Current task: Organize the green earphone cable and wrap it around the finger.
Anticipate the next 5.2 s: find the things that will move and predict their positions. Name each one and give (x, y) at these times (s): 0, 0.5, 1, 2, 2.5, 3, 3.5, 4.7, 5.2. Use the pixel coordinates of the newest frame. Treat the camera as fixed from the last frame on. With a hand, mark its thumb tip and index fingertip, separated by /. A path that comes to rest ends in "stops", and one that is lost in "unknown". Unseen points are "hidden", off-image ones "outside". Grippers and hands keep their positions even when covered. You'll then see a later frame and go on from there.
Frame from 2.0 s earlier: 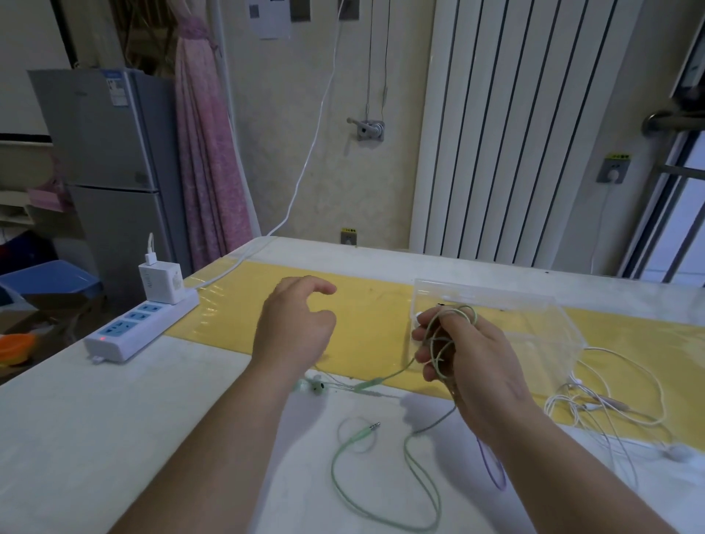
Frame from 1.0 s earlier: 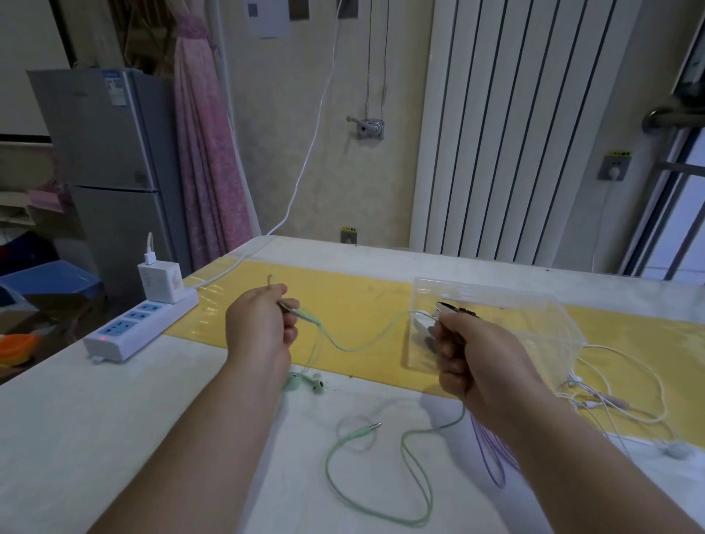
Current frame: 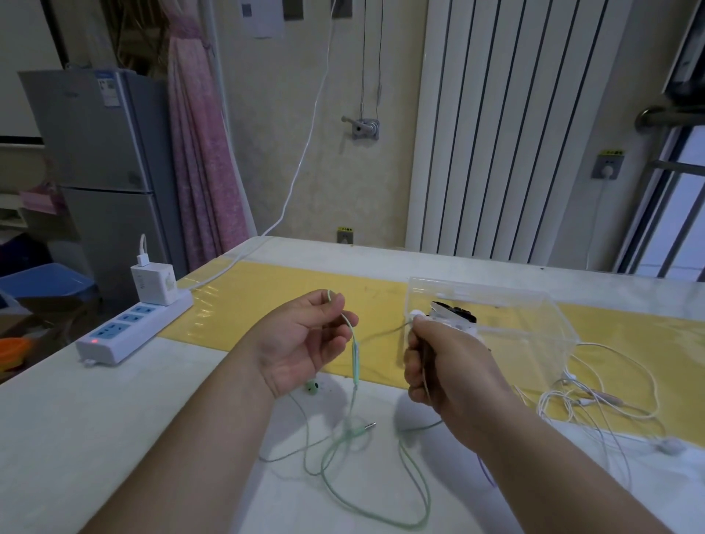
green earphones: (355, 396) (374, 346) (378, 344) (379, 310) (387, 384) (372, 318) (371, 340) (364, 328) (368, 335)
left hand: (346, 300)/(341, 309) (344, 293)/(332, 301) (344, 334)/(369, 331) (259, 263)/(275, 275) (366, 321)/(392, 291) (300, 277)/(314, 287) (311, 305)/(329, 285) (348, 312)/(340, 327) (394, 362)/(403, 327)
right hand: (411, 321)/(409, 345) (383, 339)/(379, 363) (400, 326)/(386, 347) (411, 322)/(410, 344) (405, 312)/(401, 339) (398, 333)/(393, 344) (409, 315)/(399, 335) (413, 312)/(405, 333) (407, 316)/(395, 334)

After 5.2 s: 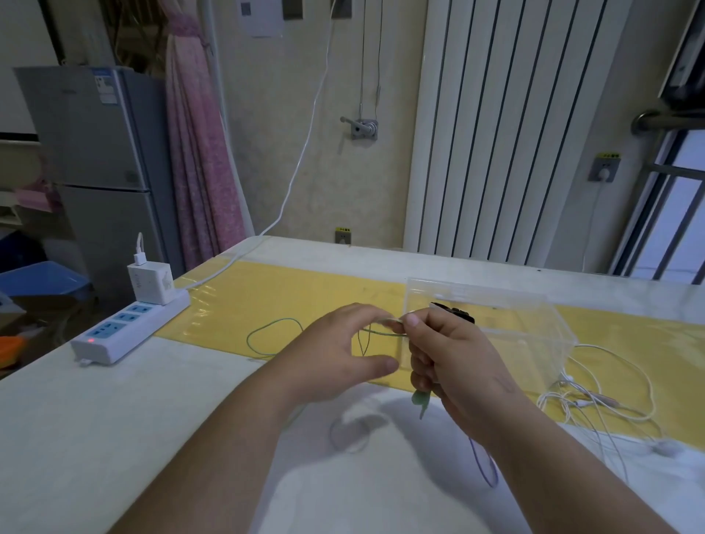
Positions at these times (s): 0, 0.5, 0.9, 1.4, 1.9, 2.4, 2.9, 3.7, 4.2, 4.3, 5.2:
green earphones: (367, 336) (363, 312) (402, 301) (388, 274) (374, 308) (364, 338) (370, 320) (373, 307) (363, 328) (361, 331) (343, 327)
left hand: (393, 363)/(402, 328) (333, 274)/(307, 301) (358, 319)/(331, 334) (355, 319)/(360, 323) (352, 320)/(349, 328) (344, 302)/(353, 307) (338, 286)/(348, 287) (317, 276)/(324, 275) (293, 272)/(295, 294) (294, 282)/(288, 294) (266, 261)/(270, 282)
right hand: (406, 317)/(394, 334) (399, 324)/(401, 359) (493, 280)/(468, 306) (478, 287)/(450, 315) (497, 288)/(471, 317) (418, 312)/(410, 336) (367, 351)/(366, 355) (394, 338)/(384, 353) (383, 335)/(395, 377) (386, 344)/(397, 377) (392, 357)/(410, 378)

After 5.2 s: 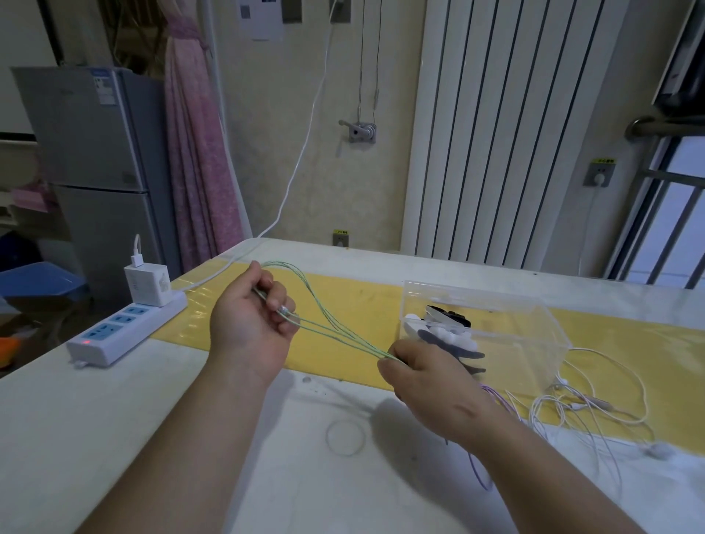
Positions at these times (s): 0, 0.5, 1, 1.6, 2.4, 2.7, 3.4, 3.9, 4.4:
green earphones: (339, 330) (336, 321) (332, 325) (330, 342) (375, 385) (375, 389) (390, 342) (393, 334) (391, 341)
left hand: (264, 263)/(267, 285) (259, 261)/(272, 271) (244, 259)/(267, 267) (254, 274)/(283, 267) (371, 318)/(348, 348) (374, 331)/(354, 362) (365, 326)/(363, 312) (356, 306)/(356, 309) (349, 320)/(360, 315)
right hand: (388, 361)/(406, 381) (385, 345)/(404, 376) (373, 346)/(392, 381) (373, 338)/(400, 380) (391, 341)/(389, 328) (386, 336)/(378, 334) (411, 331)/(418, 331) (426, 297)/(425, 342) (410, 322)/(392, 343)

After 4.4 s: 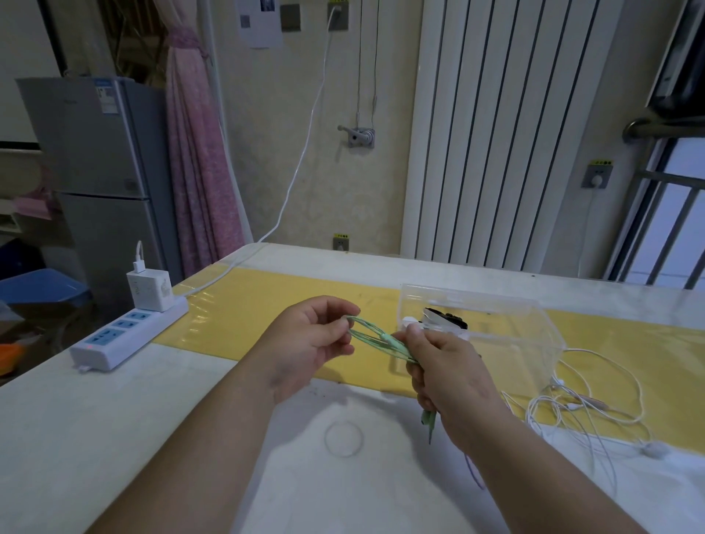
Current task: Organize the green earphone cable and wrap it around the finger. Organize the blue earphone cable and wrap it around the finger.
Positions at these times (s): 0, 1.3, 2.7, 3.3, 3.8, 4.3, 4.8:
green earphones: (388, 344) (350, 361) (463, 443) (453, 439) (481, 471) stops
left hand: (347, 323)/(358, 317) (319, 336)/(333, 331) (430, 382)/(445, 387) (428, 370)/(443, 376) (473, 360)/(485, 363) outside outside
right hand: (407, 324)/(389, 345) (372, 385)/(362, 363) (479, 439)/(464, 422) (471, 412)/(459, 412) (544, 389)/(519, 386) outside outside

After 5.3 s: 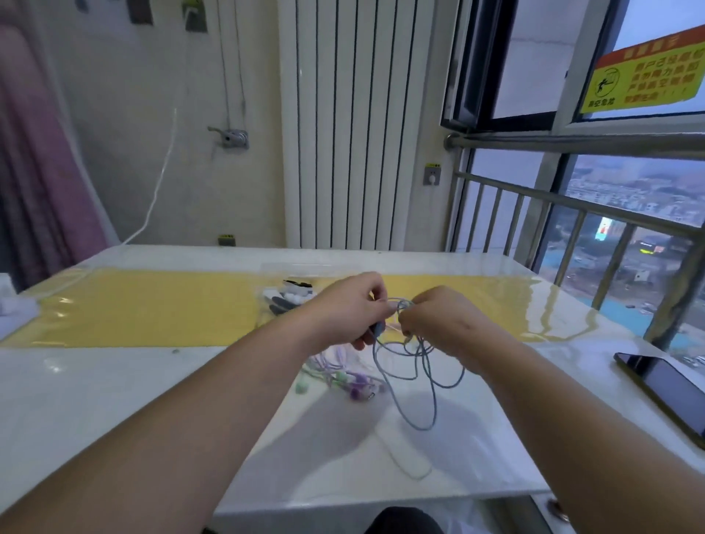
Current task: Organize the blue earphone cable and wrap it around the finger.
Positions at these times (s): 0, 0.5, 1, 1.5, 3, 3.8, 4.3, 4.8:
blue earphones: (410, 350) (213, 295) (175, 335) (179, 337) (183, 299) (183, 296) (185, 294) (185, 309)
left hand: (391, 305)/(381, 309) (215, 256)/(209, 262) (182, 318)/(185, 317) (167, 320)/(164, 318) (164, 272)/(175, 282) (147, 274)/(166, 280) (138, 287)/(151, 287) (121, 280)/(127, 276)
right hand: (409, 325)/(415, 330) (221, 282)/(221, 284) (187, 334)/(193, 334) (225, 314)/(210, 318) (226, 284)/(209, 257) (202, 259)/(200, 261) (230, 254)/(227, 252) (231, 278)/(236, 275)

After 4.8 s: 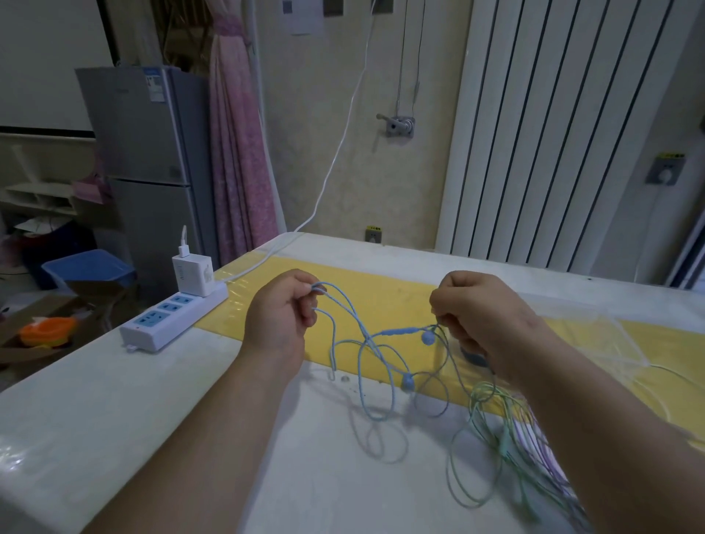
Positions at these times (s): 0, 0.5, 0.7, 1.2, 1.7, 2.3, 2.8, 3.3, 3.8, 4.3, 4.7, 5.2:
blue earphones: (386, 352) (389, 330) (383, 344) (395, 361) (386, 361) (382, 361) (373, 372) (382, 362) (397, 344) (403, 302) (410, 329) (414, 318)
left hand: (309, 288)/(319, 289) (302, 303)/(309, 308) (312, 308)/(320, 315) (389, 294)/(390, 302) (371, 306)/(374, 314) (345, 294)/(353, 293) (367, 302)/(380, 293) (329, 288)/(314, 307) (357, 323)/(372, 324) (316, 297)/(326, 299) (353, 320)/(360, 272) (414, 314)/(418, 314)
right hand: (435, 309)/(447, 310) (462, 266)/(474, 268) (453, 264)/(471, 267) (414, 279)/(437, 267) (428, 271)/(455, 260) (435, 301)/(440, 298) (383, 315)/(385, 314) (479, 232)/(461, 242) (485, 226)/(466, 230) (549, 225)/(526, 229) (483, 230)/(471, 237) (461, 234)/(450, 245)

